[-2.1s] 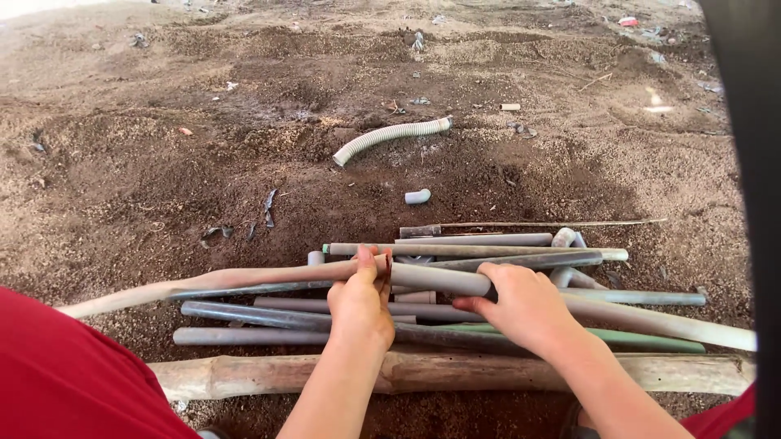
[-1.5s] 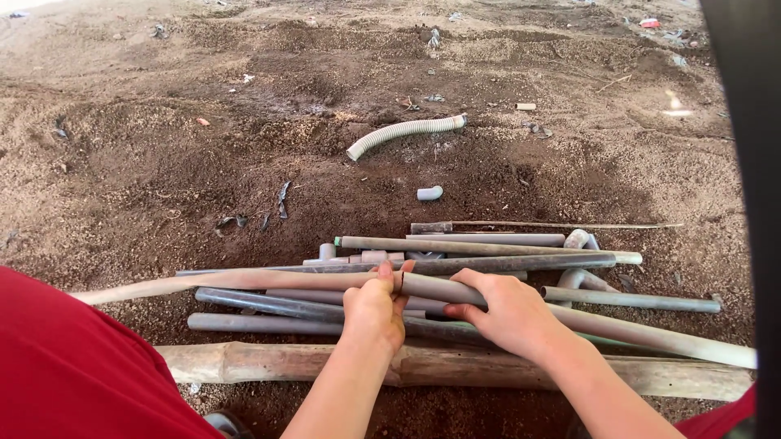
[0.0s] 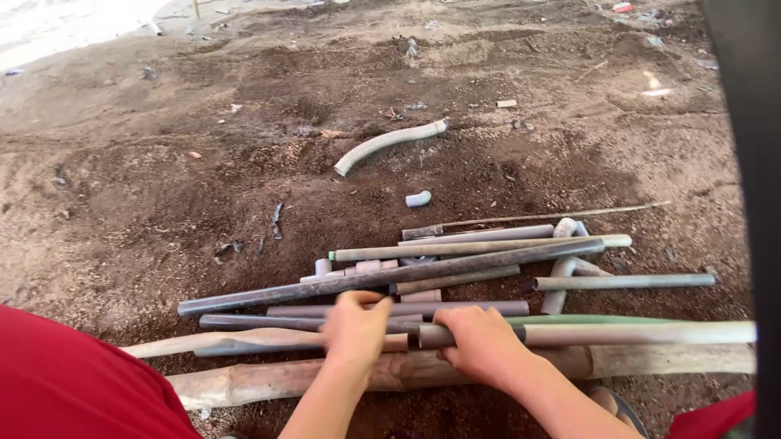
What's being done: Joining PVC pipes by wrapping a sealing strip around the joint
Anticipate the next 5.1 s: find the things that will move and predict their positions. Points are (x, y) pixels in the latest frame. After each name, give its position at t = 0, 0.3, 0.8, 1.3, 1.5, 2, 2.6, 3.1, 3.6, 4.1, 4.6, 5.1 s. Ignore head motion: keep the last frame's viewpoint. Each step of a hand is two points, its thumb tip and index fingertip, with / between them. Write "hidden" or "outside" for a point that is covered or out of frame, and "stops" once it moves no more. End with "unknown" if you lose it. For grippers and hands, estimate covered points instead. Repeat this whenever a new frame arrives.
pinkish-tan flexible hose: (262, 338) (282, 337) (283, 328) (261, 333) (251, 337) (256, 333) (252, 334) (257, 331) (253, 339) (231, 348) (233, 327) (318, 325)
pale curved hose with grey PVC pipe end: (598, 334) (638, 324) (641, 327) (622, 321) (609, 317) (615, 259) (630, 253) (629, 244) (604, 247) (589, 255) (594, 253) (632, 237)
left hand: (387, 302)/(376, 306) (454, 312)/(453, 310) (456, 295)/(448, 299) (384, 338)/(376, 316) (406, 354)/(383, 329) (405, 334)/(386, 315) (397, 347)/(376, 327) (408, 318)/(375, 312) (406, 343)/(409, 334) (392, 353)/(399, 338) (377, 332)/(372, 306) (488, 300)/(468, 302)
right hand: (448, 356)/(443, 335) (481, 333)/(481, 268) (519, 288)/(511, 285) (519, 280)/(521, 274) (490, 289)/(492, 279) (491, 301)/(484, 297) (527, 281)/(526, 276) (526, 268)/(520, 265) (500, 270)/(495, 271) (487, 278)/(481, 275) (500, 266)/(492, 261) (549, 250)/(543, 242)

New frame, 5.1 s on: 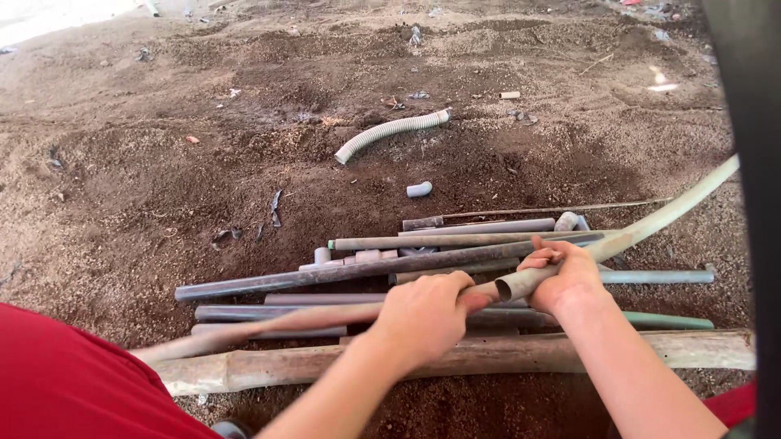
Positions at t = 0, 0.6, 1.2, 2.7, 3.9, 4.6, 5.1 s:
pinkish-tan flexible hose: (305, 320) (339, 324) (351, 329) (363, 350) (339, 308) (335, 298) (332, 307)
pale curved hose with grey PVC pipe end: (635, 233) (654, 259) (677, 300) (680, 270) (599, 209) (607, 212) (612, 218)
left hand: (484, 295)/(463, 297) (480, 298)/(478, 307) (511, 308)/(496, 313) (526, 326)/(500, 327) (496, 278)/(486, 273) (463, 266)/(477, 252) (470, 286)/(472, 262)
right hand: (548, 245)/(542, 237) (571, 258)/(578, 256) (586, 297)/(599, 296) (583, 282)/(592, 286) (485, 239)/(476, 289) (484, 232)/(461, 276) (469, 244)/(464, 283)

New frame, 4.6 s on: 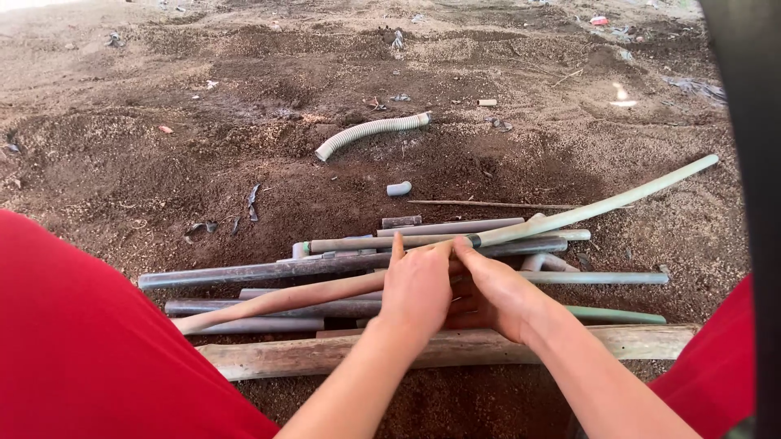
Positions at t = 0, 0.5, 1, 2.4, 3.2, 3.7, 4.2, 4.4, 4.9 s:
pinkish-tan flexible hose: (311, 294) (308, 302) (303, 305) (292, 299) (289, 304) (294, 306) (287, 300) (286, 301) (281, 305)
left hand: (438, 265)/(452, 252) (444, 284)/(446, 261) (445, 288)/(443, 264) (431, 265)/(437, 277) (440, 291)/(426, 285) (430, 293)/(427, 290) (418, 273)/(426, 268) (419, 274)/(428, 267) (430, 280)/(425, 267)
right hand: (459, 232)/(436, 274) (444, 244)/(439, 282) (445, 262)/(439, 283) (433, 241)/(435, 279) (420, 258)/(421, 271) (425, 259)/(419, 276) (429, 253)/(421, 260) (431, 255)/(422, 261) (421, 262)/(420, 269)

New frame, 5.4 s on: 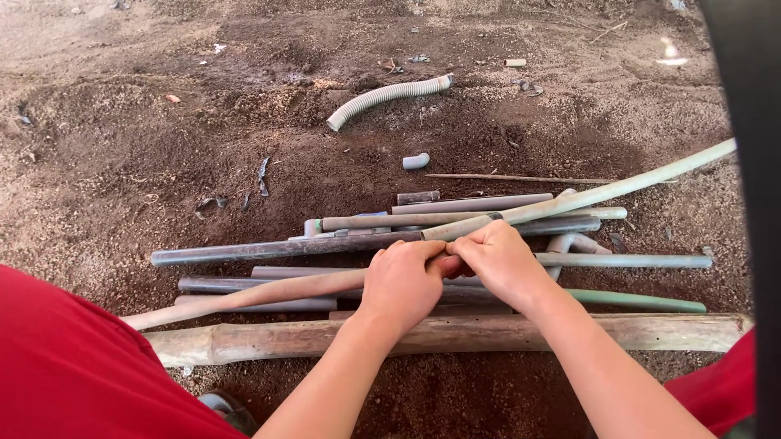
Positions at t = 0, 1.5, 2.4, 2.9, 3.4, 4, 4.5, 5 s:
pinkish-tan flexible hose: (293, 288) (317, 284) (311, 279) (299, 300) (300, 281) (298, 292) (311, 301) (311, 308)
pale curved hose with grey PVC pipe end: (586, 198) (586, 198) (586, 198) (563, 209) (590, 260) (601, 279) (612, 297) (619, 217)
left hand: (451, 257)/(447, 254) (458, 271)/(460, 263) (459, 266)/(467, 268) (476, 296)/(467, 304) (445, 252)/(444, 264) (450, 274)/(450, 277) (455, 285)/(446, 272) (460, 292)/(452, 271)
right hand: (454, 247)/(444, 269) (465, 265)/(463, 265) (503, 236)/(496, 251) (526, 227)/(516, 225) (537, 265)/(541, 268) (533, 270)/(538, 267) (531, 275)/(541, 277) (533, 245)/(538, 239)

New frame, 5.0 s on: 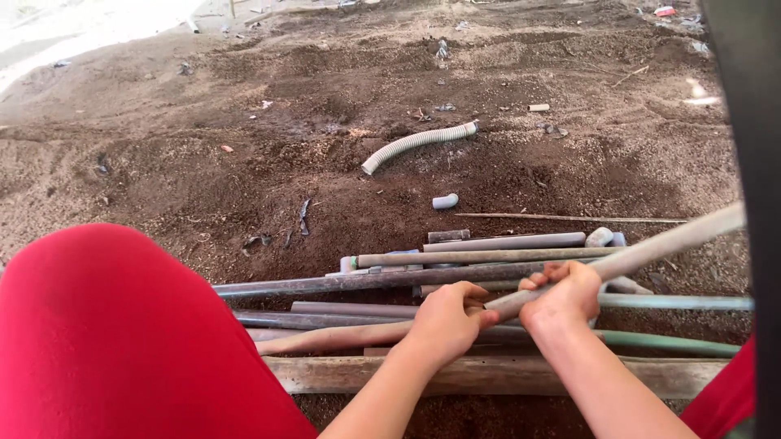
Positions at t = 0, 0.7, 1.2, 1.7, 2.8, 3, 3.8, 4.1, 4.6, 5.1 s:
pinkish-tan flexible hose: (348, 335) (361, 332) (347, 339) (358, 330) (372, 333) (395, 340) (386, 346) (478, 357) (416, 358) (348, 319)
pale curved hose with grey PVC pipe end: (647, 250) (671, 200) (681, 199) (662, 265) (763, 307) (773, 308) outside outside outside (753, 313)
left hand: (492, 321)/(483, 301) (507, 293)/(478, 304) (534, 302)/(497, 319) (469, 328)/(456, 326) (553, 361)/(525, 358) (555, 345)/(535, 362) (583, 356)/(572, 367) (578, 377)/(556, 359) (544, 347)/(539, 353) (523, 340)/(501, 340)
right hand: (564, 275)/(569, 269) (583, 236)/(578, 221) (597, 237)/(600, 223) (558, 270)/(562, 274) (642, 271)/(634, 285) (623, 289)/(637, 307) (634, 302)/(642, 304) (628, 291)/(648, 308) (629, 314)/(643, 327) (641, 258)/(641, 275)

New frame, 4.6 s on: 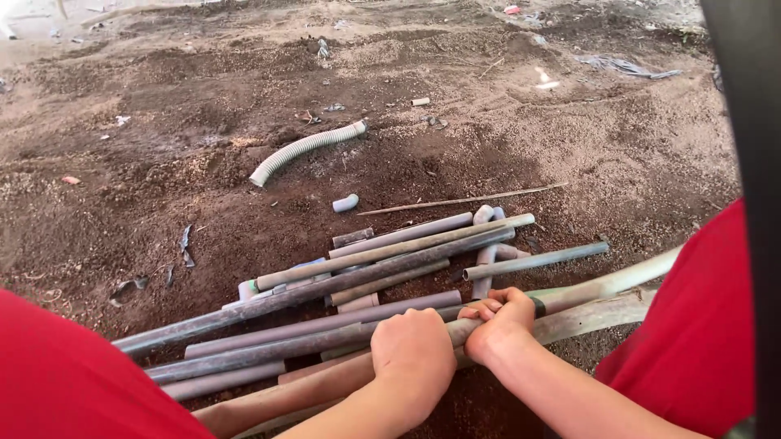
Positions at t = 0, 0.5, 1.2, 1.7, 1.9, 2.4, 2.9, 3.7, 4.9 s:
pinkish-tan flexible hose: (305, 390) (210, 372) (246, 398) (214, 420) (251, 411) (234, 390) (26, 426) outside outside
pale curved hose with grey PVC pipe end: (604, 285) (571, 281) (561, 303) (558, 285) (561, 289) (544, 277) (497, 259) (434, 334) (410, 360)
left hand: (428, 346)/(425, 352) (402, 346)/(384, 350) (376, 363)/(371, 364) (398, 404)/(388, 402) (385, 359)/(378, 364) (391, 340)/(373, 323) (144, 326)/(92, 333) outside outside
right hand: (497, 295)/(507, 305) (493, 247)/(493, 262) (474, 308)/(479, 312) (464, 298)/(471, 306) (471, 301)/(477, 306) (459, 280)/(468, 285) (430, 251)/(433, 250) (248, 335)/(261, 342) (209, 401)/(256, 373)

